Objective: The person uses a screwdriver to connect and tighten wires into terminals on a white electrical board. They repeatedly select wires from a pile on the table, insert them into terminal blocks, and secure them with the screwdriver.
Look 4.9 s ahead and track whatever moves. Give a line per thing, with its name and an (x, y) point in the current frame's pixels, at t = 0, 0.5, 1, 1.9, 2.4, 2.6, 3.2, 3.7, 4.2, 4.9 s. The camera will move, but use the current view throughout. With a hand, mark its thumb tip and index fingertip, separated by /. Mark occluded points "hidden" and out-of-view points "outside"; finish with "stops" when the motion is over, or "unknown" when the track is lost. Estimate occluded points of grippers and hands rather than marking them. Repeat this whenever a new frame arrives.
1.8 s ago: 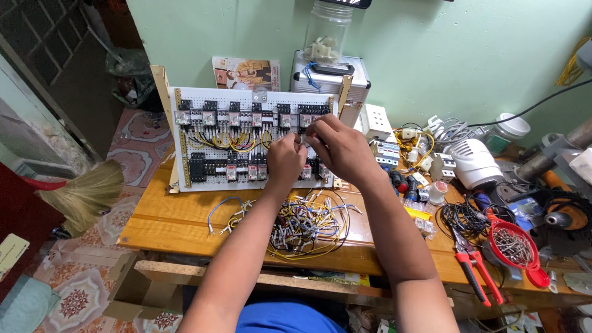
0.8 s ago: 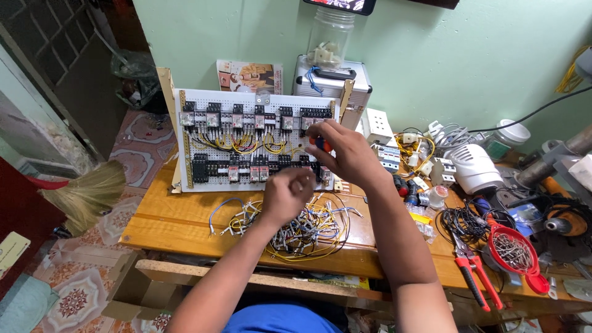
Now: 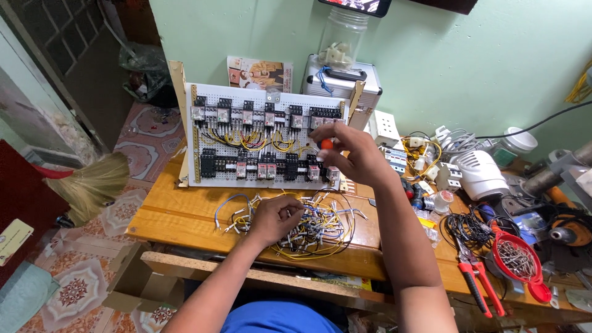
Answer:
left hand: (299, 214)/(302, 208) (302, 211)/(302, 208) (301, 212)/(302, 209) (302, 211)/(303, 209) (301, 213)/(301, 210) (302, 212)/(302, 209) (303, 212)/(303, 209) (309, 218)/(310, 207) (298, 168)/(293, 160) (294, 142)/(286, 143)
right hand: (319, 153)/(316, 140) (327, 143)/(315, 135) (319, 148)/(314, 134) (331, 145)/(309, 149) (335, 140)/(315, 142) (328, 145)/(316, 144) (313, 150)/(312, 138) (315, 147)/(313, 137) (316, 144)/(316, 129) (323, 138)/(323, 132)

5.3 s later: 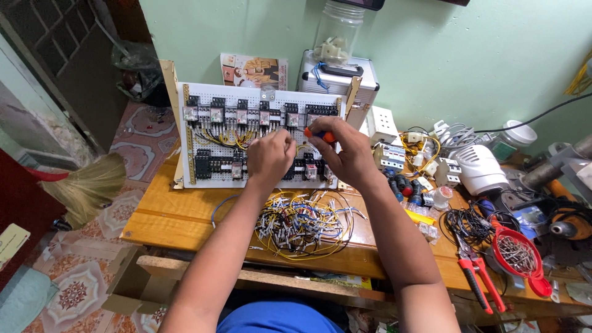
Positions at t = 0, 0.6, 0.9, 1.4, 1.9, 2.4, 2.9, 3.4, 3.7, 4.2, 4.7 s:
orange and blue screwdriver: (319, 135) (319, 142) (317, 144) (313, 147) (308, 139) (310, 133) (310, 140) (310, 144) (311, 145) (310, 143) (317, 145)
short yellow wire: (300, 145) (299, 146) (297, 145) (295, 146) (294, 146) (295, 146) (293, 146) (292, 146) (292, 147) (292, 147) (282, 170)
left hand: (293, 143)/(289, 148) (297, 151)/(290, 159) (294, 151)/(287, 159) (292, 152)/(285, 158) (293, 151)/(284, 157) (293, 152)/(283, 158) (292, 152)/(285, 160) (292, 152)/(283, 159) (291, 152)/(285, 160) (292, 154)/(284, 161) (283, 184)/(274, 190)
right hand: (311, 138)/(312, 132) (306, 144)/(306, 140) (301, 145)/(305, 143) (301, 147)/(306, 144) (301, 145)/(303, 138) (303, 135)/(303, 127) (302, 138)/(301, 133) (298, 144)/(301, 138) (300, 143)/(300, 137) (302, 142)/(302, 140) (298, 155)/(297, 139)

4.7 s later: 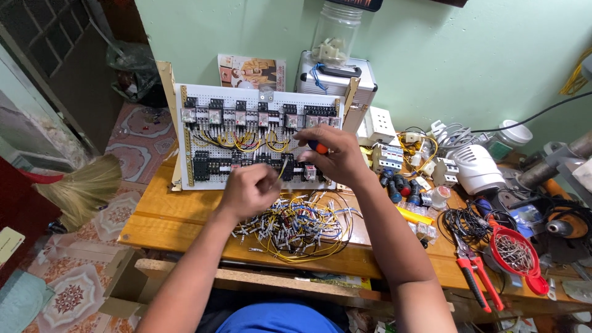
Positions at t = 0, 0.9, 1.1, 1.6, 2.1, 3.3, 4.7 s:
orange and blue screwdriver: (316, 145) (312, 139) (310, 136) (314, 136) (312, 142) (311, 140) (289, 136)
short yellow wire: (282, 170) (229, 200) hidden hidden hidden hidden hidden
left hand: (282, 184)/(273, 189) (249, 197)/(242, 198) (285, 171)/(277, 168) (294, 143)/(290, 139) (290, 143)/(287, 144) (283, 140)/(279, 129) (284, 141)/(280, 131)
right hand: (298, 155)/(297, 139) (302, 153)/(315, 130) (322, 135)/(305, 131) (312, 145)/(308, 124) (298, 160)/(308, 131) (307, 146)/(303, 132) (284, 144)/(289, 138)

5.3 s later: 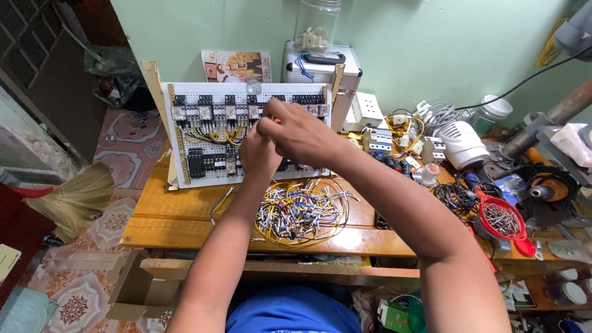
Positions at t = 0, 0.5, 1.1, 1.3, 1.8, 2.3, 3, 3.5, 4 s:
orange and blue screwdriver: (276, 121) (279, 123) hidden hidden hidden hidden hidden hidden (290, 120)
left hand: (277, 135)/(271, 132) (277, 135)/(271, 133) (281, 136)/(276, 140) (277, 135)/(272, 146) (273, 135)/(272, 135) stops
right hand: (274, 133)/(265, 131) (280, 134)/(276, 129) (280, 125)/(272, 114) (283, 127)/(274, 116) (279, 124)/(276, 115) (279, 127)/(272, 117) (277, 132)/(273, 117) (280, 128)/(276, 122) (287, 121)/(286, 114)

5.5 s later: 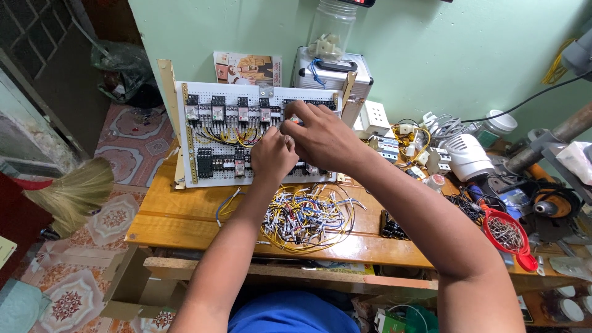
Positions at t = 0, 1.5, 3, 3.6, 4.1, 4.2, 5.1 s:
orange and blue screwdriver: (296, 123) hidden hidden (309, 127) (306, 129) stops
left hand: (288, 142)/(285, 148) (410, 324)/(440, 284) (290, 137)/(286, 137) stops
right hand: (294, 136)/(284, 128) (279, 126)/(293, 119) (302, 132)/(305, 129) (307, 133)/(312, 122) (308, 138)/(309, 127) (302, 135)/(309, 125) (304, 136)/(300, 132)

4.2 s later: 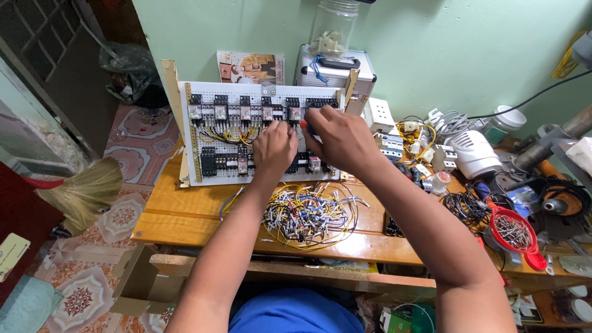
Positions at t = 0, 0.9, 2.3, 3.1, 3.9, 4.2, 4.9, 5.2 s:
left hand: (291, 134)/(288, 137) (291, 138)/(287, 140) (288, 142)/(288, 150) (286, 144)/(292, 151) (285, 144)/(290, 147) (284, 141)/(286, 136) (287, 141)/(284, 137) (288, 140)/(289, 140)

